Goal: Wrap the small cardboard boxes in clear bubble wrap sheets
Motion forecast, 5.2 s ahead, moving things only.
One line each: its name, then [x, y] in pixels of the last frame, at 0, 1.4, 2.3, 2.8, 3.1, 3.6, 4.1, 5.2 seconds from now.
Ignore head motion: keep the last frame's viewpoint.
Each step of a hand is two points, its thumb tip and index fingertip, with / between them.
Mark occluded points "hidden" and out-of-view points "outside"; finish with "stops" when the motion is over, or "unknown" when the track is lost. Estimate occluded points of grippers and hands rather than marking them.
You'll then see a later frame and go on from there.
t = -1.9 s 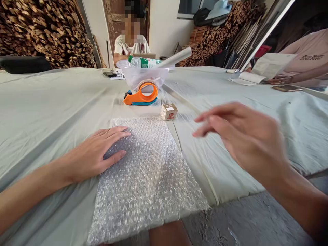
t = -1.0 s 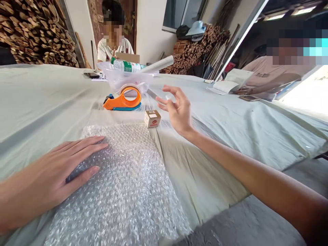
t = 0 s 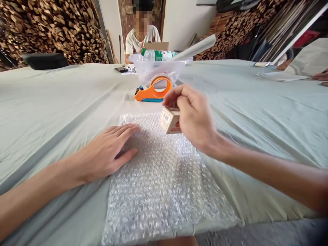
small brown cardboard box: [171, 120] [155, 137] [155, 137] [154, 136] [155, 137] [156, 137] [156, 137] [158, 140]
clear bubble wrap sheet: [161, 174] [161, 174] [161, 174] [161, 174] [161, 174] [159, 171] [160, 170] [170, 174]
left hand: [137, 149]/[139, 129] [136, 149]/[141, 136] [134, 145]/[140, 132] [132, 143]/[137, 129] [127, 140]/[130, 126] [132, 138]/[140, 128] [125, 127]/[136, 128] [139, 140]/[157, 138]
right hand: [176, 98]/[166, 102] [174, 140]/[168, 135] [158, 116]/[159, 108] [150, 145]/[154, 127] [151, 147]/[157, 128] [179, 99]/[186, 108] [177, 127]/[183, 129] [160, 130]/[166, 132]

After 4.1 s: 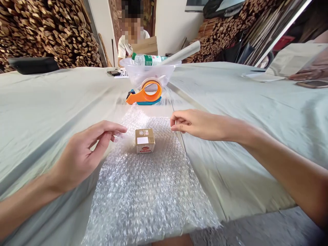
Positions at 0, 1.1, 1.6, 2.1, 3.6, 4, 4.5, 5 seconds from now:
clear bubble wrap sheet: [149, 172] [157, 176] [154, 177] [150, 174] [154, 128] [141, 135] [145, 134] [144, 142]
left hand: [113, 132]/[125, 132] [127, 144]/[145, 141] [143, 131]/[134, 117] unknown
right hand: [167, 129]/[173, 130] [148, 134]/[153, 135] [145, 139]/[153, 134] [143, 140]/[142, 133] unknown

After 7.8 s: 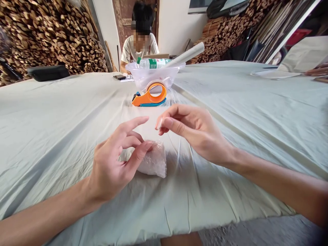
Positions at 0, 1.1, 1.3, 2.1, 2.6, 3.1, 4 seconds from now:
clear bubble wrap sheet: [152, 159] [157, 142] [156, 142] [158, 141] [157, 142] [151, 140] [148, 139]
strip of clear tape: [160, 124] [156, 128] [158, 129] [164, 132] [166, 136] hidden hidden
left hand: [150, 141]/[154, 127] [144, 149]/[159, 142] [142, 149]/[159, 142] [147, 153]/[158, 146] [146, 152]/[157, 147] [145, 147]/[148, 143] [147, 147]/[150, 136]
right hand: [158, 122]/[162, 129] [153, 125]/[163, 138] [152, 128]/[166, 139] [157, 136]/[170, 142] [165, 147]/[175, 148] [155, 142]/[160, 134] [153, 150]/[148, 127]

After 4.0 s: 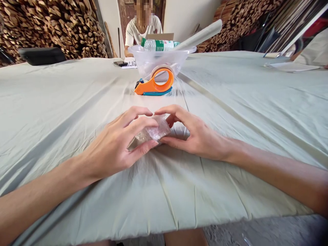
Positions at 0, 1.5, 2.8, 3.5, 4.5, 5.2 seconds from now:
small brown cardboard box: [155, 132] [152, 128] [145, 123] stops
clear bubble wrap sheet: [154, 130] [152, 125] [144, 120] stops
strip of clear tape: hidden hidden hidden outside [275, 238] hidden
left hand: [153, 138]/[157, 126] [142, 135]/[158, 116] [145, 127]/[147, 108] [143, 129]/[148, 110] stops
right hand: [160, 141]/[155, 116] [166, 123]/[162, 126] [177, 153]/[171, 122] [262, 236]/[250, 239] [268, 218]/[281, 235] [232, 202]/[217, 154]

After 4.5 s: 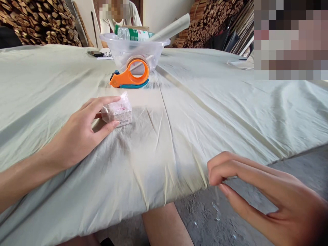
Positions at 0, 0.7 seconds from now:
right hand: [213, 179]/[220, 190] [196, 175]/[186, 138]

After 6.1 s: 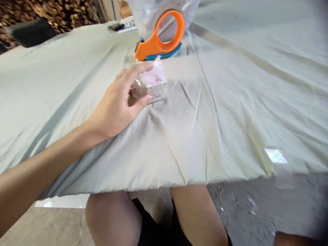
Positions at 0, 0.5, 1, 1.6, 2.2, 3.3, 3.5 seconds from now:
small brown cardboard box: [153, 86] [152, 86] [155, 80] [154, 80] [153, 92] [166, 93] [166, 96]
clear bubble wrap sheet: [152, 83] [149, 83] [153, 76] [151, 76] [145, 83] [151, 97] [146, 107]
left hand: [149, 98]/[151, 67] [144, 100]/[153, 59] [153, 89]/[155, 58] [153, 96]/[148, 60] [154, 106]/[148, 79] [152, 101]/[149, 92] [145, 118]/[153, 84]

